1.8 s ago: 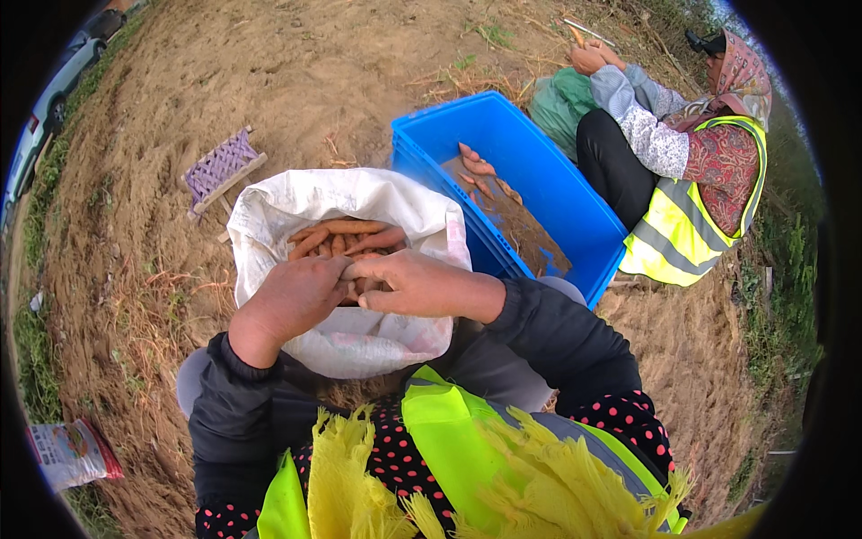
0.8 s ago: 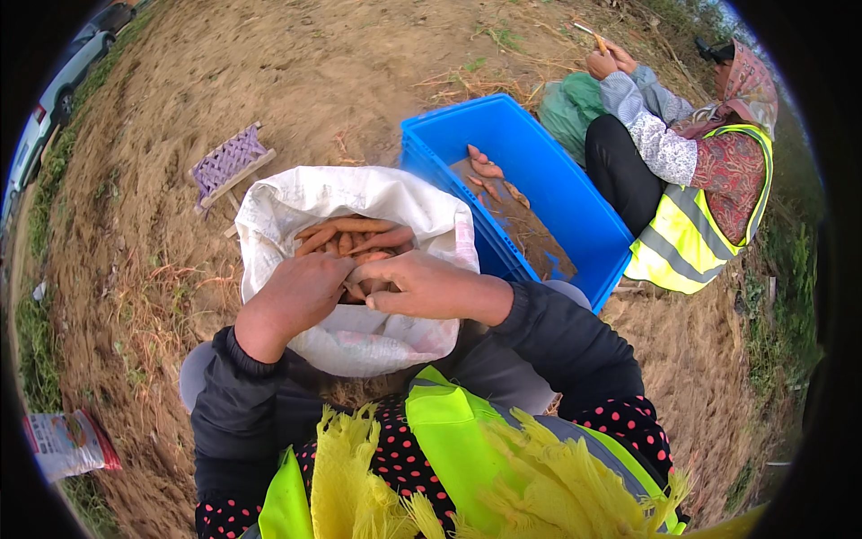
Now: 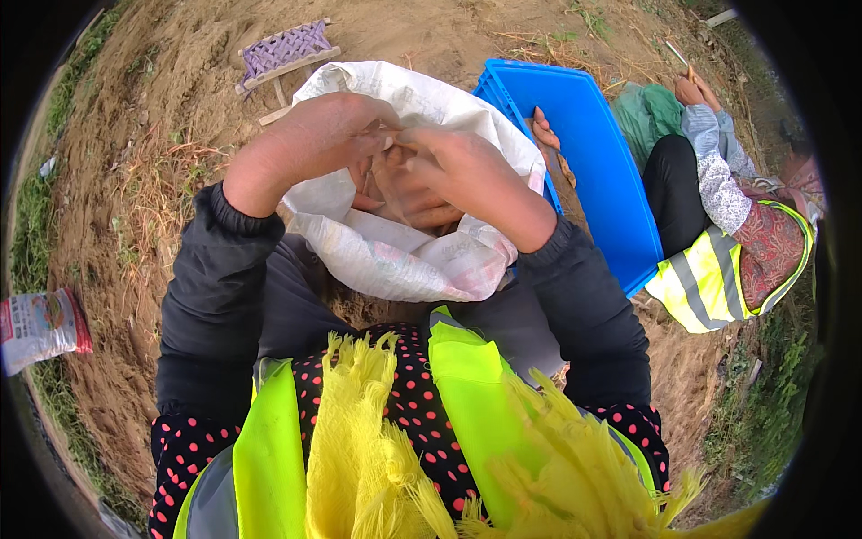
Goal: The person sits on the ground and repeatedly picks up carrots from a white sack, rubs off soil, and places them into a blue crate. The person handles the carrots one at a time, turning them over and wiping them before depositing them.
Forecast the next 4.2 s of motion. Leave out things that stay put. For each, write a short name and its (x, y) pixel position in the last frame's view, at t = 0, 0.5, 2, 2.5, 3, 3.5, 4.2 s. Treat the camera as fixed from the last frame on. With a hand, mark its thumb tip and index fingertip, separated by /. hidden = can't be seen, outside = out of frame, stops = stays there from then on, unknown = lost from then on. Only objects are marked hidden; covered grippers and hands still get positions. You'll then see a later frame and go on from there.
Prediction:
left hand: (376, 140)/(386, 121) (368, 164)/(366, 160) (373, 164)/(371, 161) (375, 164)/(371, 163) (376, 164)/(373, 162) stops
right hand: (426, 167)/(413, 143) (427, 192)/(414, 164) (414, 171)/(414, 167) (409, 178)/(413, 170) (405, 176)/(412, 167) (414, 160)/(416, 159) (438, 174)/(440, 160)

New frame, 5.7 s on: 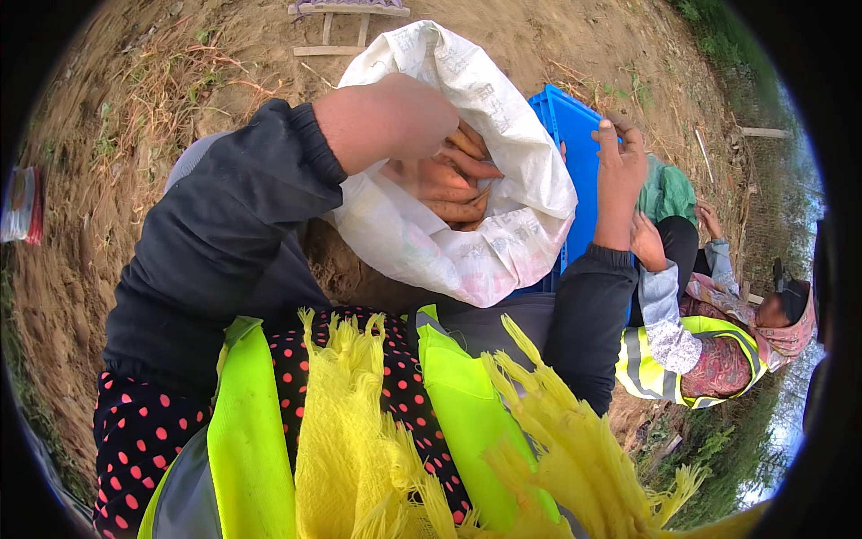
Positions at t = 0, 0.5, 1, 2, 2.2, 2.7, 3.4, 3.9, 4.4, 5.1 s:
plump reddish-orange carrot (sweet potato): (470, 163) (470, 163) (465, 161) (455, 158) (464, 159) (486, 153) (493, 157) (500, 165) (503, 153) (509, 144)
left hand: (426, 147)/(422, 148) (421, 139)/(417, 139) (423, 140)/(419, 135) (410, 149)/(426, 137) (413, 144)/(423, 133) (472, 126)/(466, 120) (487, 124)/(477, 126) (496, 128)/(489, 130) (503, 99)/(475, 118) (510, 94)/(483, 118)
right hand: (601, 121)/(607, 116) (573, 127)/(568, 115) (452, 190)/(450, 168) (490, 151)/(477, 181) (503, 154)/(483, 188) (515, 169)/(491, 174) (511, 168)/(504, 160) (555, 157)/(546, 159) (553, 172)/(557, 156) (534, 171)/(540, 164)

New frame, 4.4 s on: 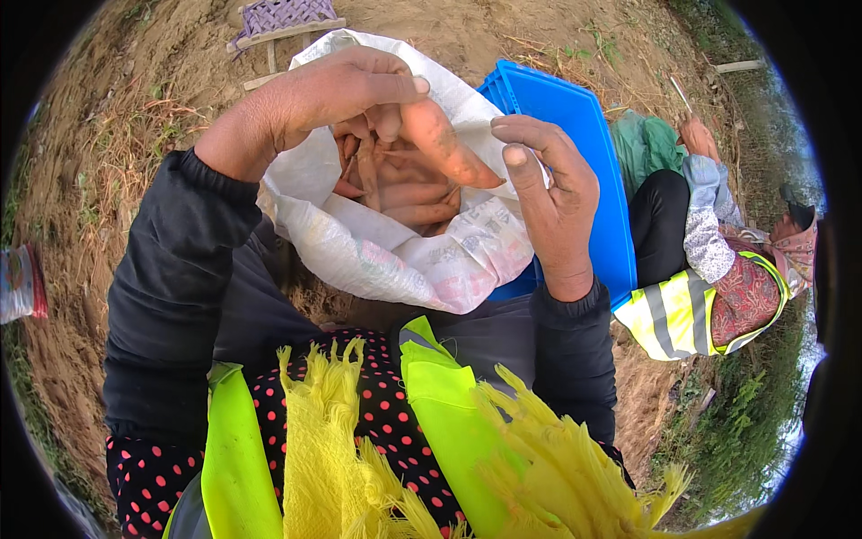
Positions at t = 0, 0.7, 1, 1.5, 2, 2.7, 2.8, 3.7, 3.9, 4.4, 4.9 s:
plump reddish-orange carrot (sweet potato): (442, 144) (444, 134) (448, 144) (441, 150) (452, 164) (456, 151) (453, 157) (447, 168) (440, 155) (447, 173) (450, 134)
left hand: (429, 87)/(409, 115) (433, 80)/(415, 112) (436, 90)/(416, 119) (441, 110)/(415, 133) (434, 111)/(410, 134) (439, 99)/(439, 116) (442, 96)/(441, 115) (448, 120)/(439, 131) (448, 113)/(429, 130) (451, 122)/(435, 132) (438, 95)/(435, 104)
right hand: (503, 152)/(506, 132) (482, 155)/(488, 146) (499, 142)/(506, 126) (457, 173)/(467, 157) (487, 149)/(497, 145) (482, 148)/(460, 151) (472, 158)/(451, 156) (456, 165)/(438, 158) (451, 178)/(433, 152) (464, 143)/(434, 161) (457, 168)/(451, 129)

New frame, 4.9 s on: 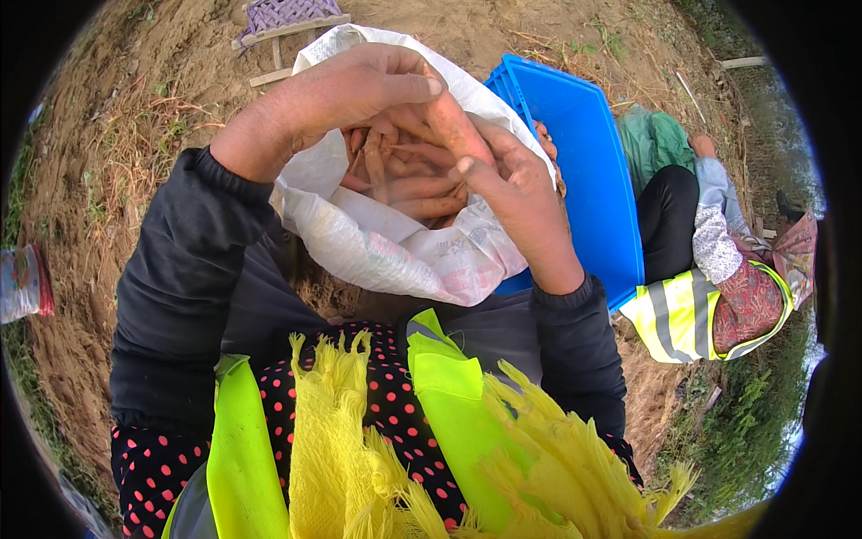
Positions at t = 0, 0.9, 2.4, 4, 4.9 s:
plump reddish-orange carrot (sweet potato): (455, 128) (469, 112) (473, 109) (462, 121) (441, 111)
left hand: (443, 90)/(440, 99) (442, 90)/(441, 90) (435, 109)/(432, 113) (451, 89)/(437, 107) (425, 55)/(436, 82)
right hand: (463, 162)/(457, 123) (487, 131)/(461, 116) (479, 134)/(471, 110) (475, 142)/(459, 118) (465, 159)/(471, 141)

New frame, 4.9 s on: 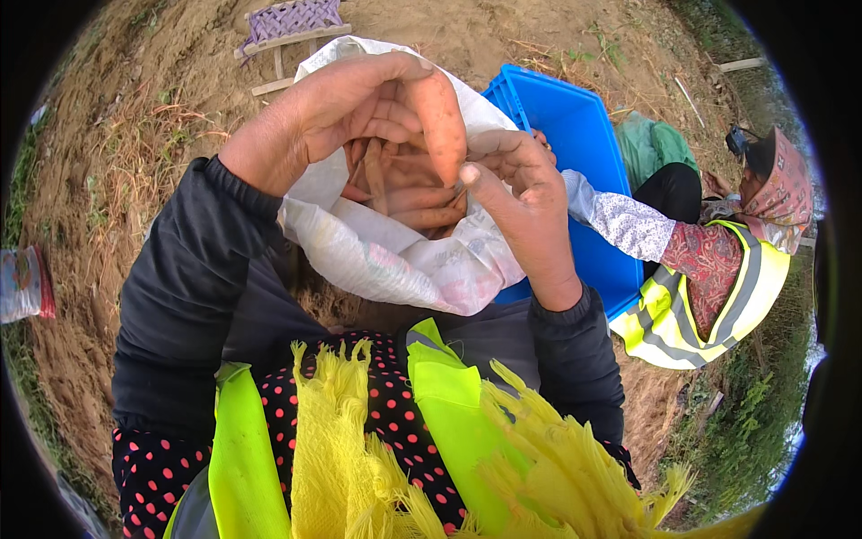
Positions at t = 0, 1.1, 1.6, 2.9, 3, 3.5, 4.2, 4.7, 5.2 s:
plump reddish-orange carrot (sweet potato): (440, 123) (440, 117) (429, 128) (451, 145) (443, 152) (398, 229) hidden hidden hidden
left hand: (424, 66)/(435, 93) (426, 57)/(441, 88) (425, 63)/(446, 85) (438, 117)/(450, 111) (430, 128)/(436, 117) (384, 162)/(372, 150) (373, 149)/(383, 139) (359, 160)/(353, 158) (353, 152)/(352, 147)
right hand: (464, 170)/(470, 152) (465, 163)/(453, 138) (479, 158)/(451, 158) (460, 166)/(436, 175) (451, 181)/(435, 186) (418, 239)/(428, 225) (444, 220)/(447, 225) (384, 219)/(374, 215) (380, 214)/(372, 203)

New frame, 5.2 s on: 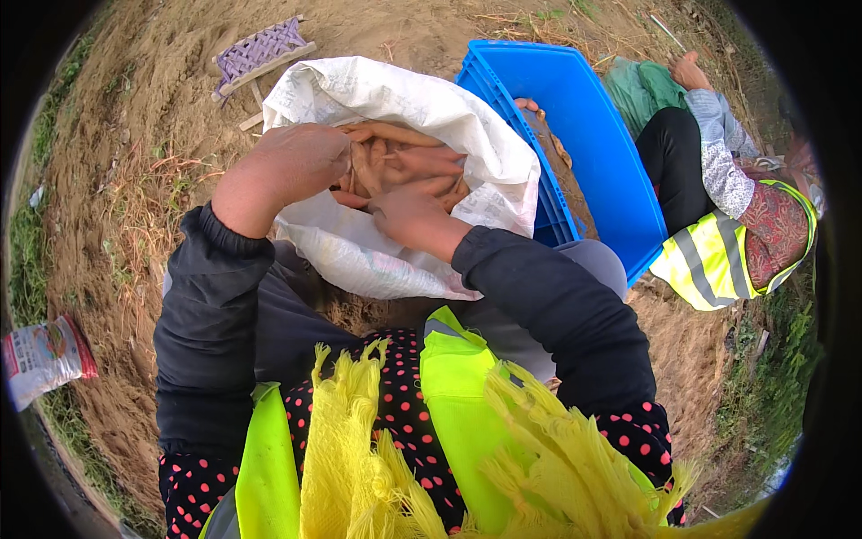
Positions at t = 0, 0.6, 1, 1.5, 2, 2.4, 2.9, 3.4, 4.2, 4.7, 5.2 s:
slender tapered orange carrot (sweet potato): hidden hidden hidden hidden hidden hidden (371, 205) (414, 114) (421, 108) (433, 105) (431, 96)
left hand: (337, 163)/(336, 159) (334, 162)/(333, 155) (335, 162)/(334, 154) (345, 170)/(342, 167) (336, 163)/(328, 165) (345, 170)/(334, 175) (350, 143)/(340, 144) (375, 58)/(387, 105) (375, 99)/(369, 110) (239, 44)/(214, 23) (412, 126)/(406, 125)
right hand: (385, 215)/(376, 206) (383, 196)/(375, 182) (388, 206)/(377, 195) (373, 274)/(355, 272) (375, 217)/(367, 214) (350, 230)/(352, 227) (393, 202)/(387, 188) (471, 120)/(435, 125) (460, 122)/(432, 130) (474, 117)/(438, 132) (457, 120)/(429, 118)

